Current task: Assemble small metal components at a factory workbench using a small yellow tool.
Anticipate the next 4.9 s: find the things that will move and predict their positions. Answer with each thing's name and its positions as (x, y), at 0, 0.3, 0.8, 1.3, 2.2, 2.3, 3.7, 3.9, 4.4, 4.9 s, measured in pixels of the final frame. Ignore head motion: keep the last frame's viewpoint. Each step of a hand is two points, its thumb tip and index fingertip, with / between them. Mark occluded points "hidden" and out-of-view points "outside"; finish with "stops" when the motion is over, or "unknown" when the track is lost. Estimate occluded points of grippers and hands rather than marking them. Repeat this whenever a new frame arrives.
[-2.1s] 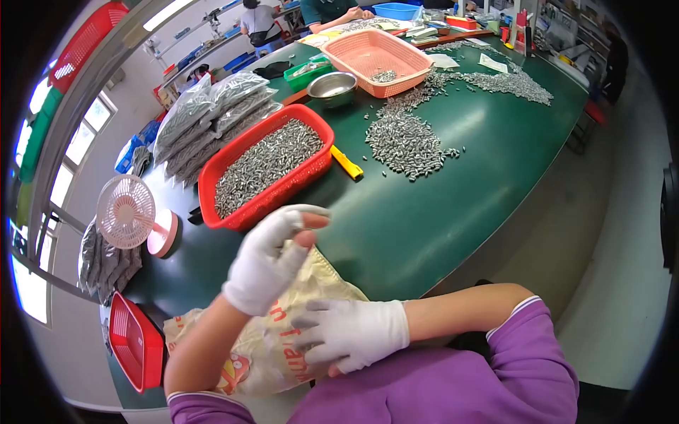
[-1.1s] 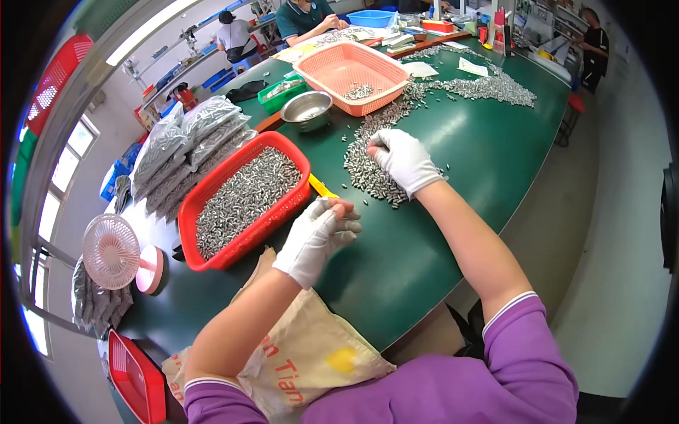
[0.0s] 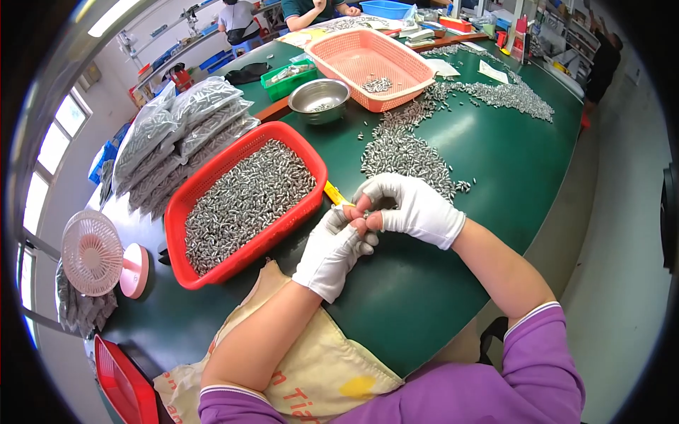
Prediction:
right hand: (367, 227)/(363, 211) (366, 227)/(364, 215) (371, 215)/(364, 203) (398, 179)/(400, 173) (367, 222)/(363, 211) (367, 221)/(364, 209) (364, 220)/(364, 211) (378, 191)/(373, 181) (392, 186)/(395, 181) (382, 214)/(382, 206)

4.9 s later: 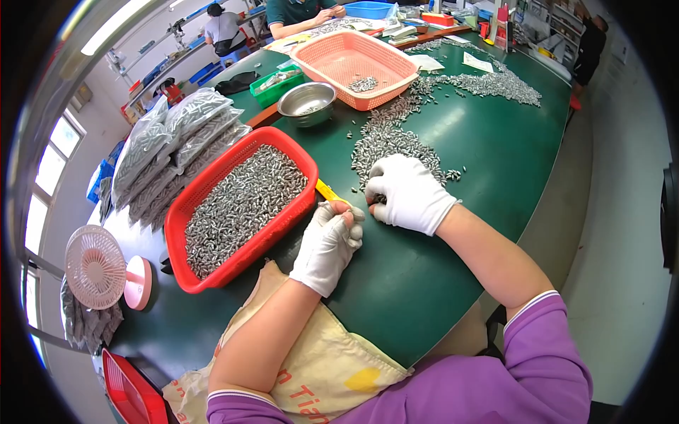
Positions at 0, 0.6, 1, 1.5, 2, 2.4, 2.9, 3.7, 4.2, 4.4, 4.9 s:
right hand: (377, 207)/(376, 200) (375, 198)/(373, 190) (360, 210)/(355, 200) (362, 204)/(358, 196) (360, 207)/(357, 199) (368, 193)/(364, 183) (362, 199)/(360, 192) (360, 207)/(359, 197) (360, 205)/(360, 196) (360, 206)/(361, 197) (397, 132)/(397, 131)

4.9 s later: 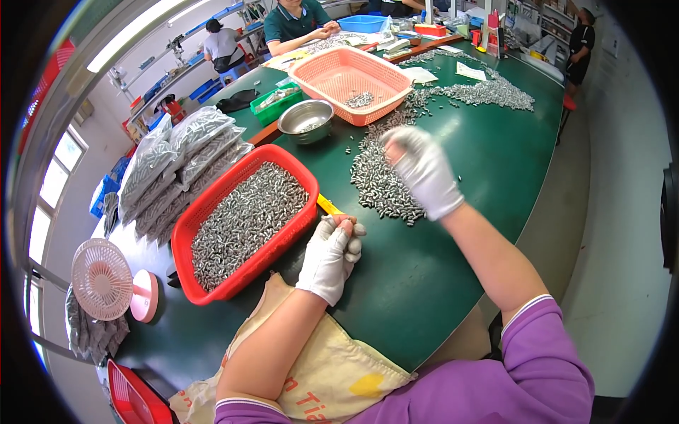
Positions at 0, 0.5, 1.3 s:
yellow utility knife: (330, 207) (330, 207) (430, 191)
left hand: (347, 220)/(347, 221) (329, 213)/(328, 215) (190, 187)/(213, 207)
right hand: (391, 147)/(391, 146) (383, 160)/(384, 149) (453, 212)/(450, 184)

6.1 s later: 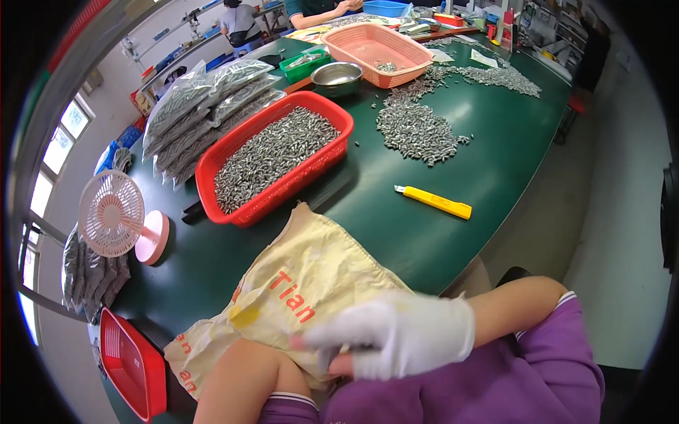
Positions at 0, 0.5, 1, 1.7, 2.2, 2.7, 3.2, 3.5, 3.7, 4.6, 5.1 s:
yellow utility knife: (435, 201) (451, 192) (463, 255) (442, 248) (439, 243) (434, 189) (435, 198) stops
right hand: (340, 363)/(306, 342) (446, 200)/(454, 188) (470, 286)/(462, 245) (454, 293)/(447, 247) (460, 285)/(443, 247) (445, 205)/(420, 186) (357, 154)/(355, 143) (357, 175)/(355, 164) (361, 178)/(359, 166) (363, 162)/(359, 151) (368, 158)/(364, 150)

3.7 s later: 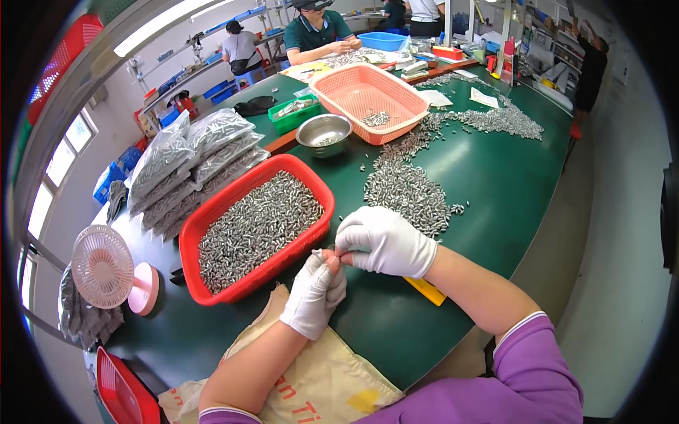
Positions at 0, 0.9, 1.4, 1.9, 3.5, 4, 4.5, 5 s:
yellow utility knife: (423, 286) (423, 286) (423, 286) (423, 286) (423, 286) (423, 286) (423, 286) (404, 273)
left hand: (334, 254)/(335, 261) (329, 248)/(336, 257) (328, 252)/(336, 258) (331, 250)/(337, 256) (336, 256)/(339, 254) (335, 254)/(339, 255) (335, 254)/(337, 254) (356, 273)/(353, 270)
right hand: (346, 260)/(343, 250) (347, 245)/(343, 236) (354, 238)/(349, 231) (377, 205)/(380, 200) (347, 253)/(342, 244) (354, 243)/(350, 236) (362, 227)/(358, 221) (412, 282)/(420, 257)

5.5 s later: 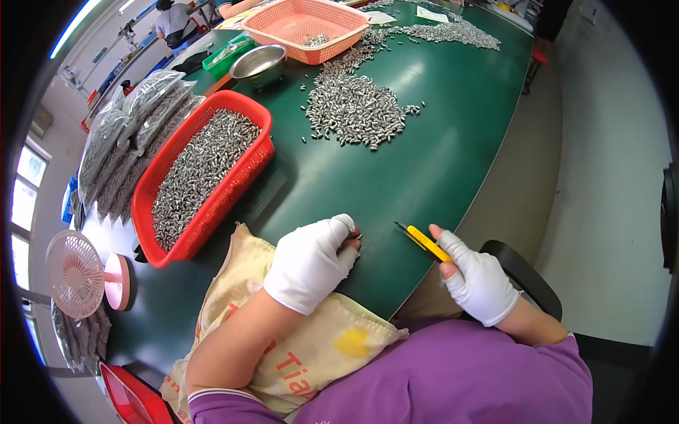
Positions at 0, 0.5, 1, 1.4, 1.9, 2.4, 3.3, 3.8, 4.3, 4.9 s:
yellow utility knife: (429, 244) (398, 247) (392, 250) (391, 248) (407, 214) (342, 177) stops
left hand: (353, 242)/(351, 233) (352, 244)/(351, 236) (351, 248)/(350, 244) (353, 249)/(351, 244) (344, 235)/(341, 231) (274, 173)/(280, 187) (270, 172)/(287, 180) (261, 169)/(288, 177) (279, 177)/(287, 180) (281, 178)/(285, 180)
right hand: (440, 266)/(435, 226) (420, 277)/(401, 241) (417, 284)/(395, 248) (420, 281)/(396, 245) (435, 245)/(412, 208) (320, 151)/(324, 143) (298, 174)/(291, 164) (301, 170)/(292, 163) (298, 173)/(289, 164) (313, 118)/(312, 113)

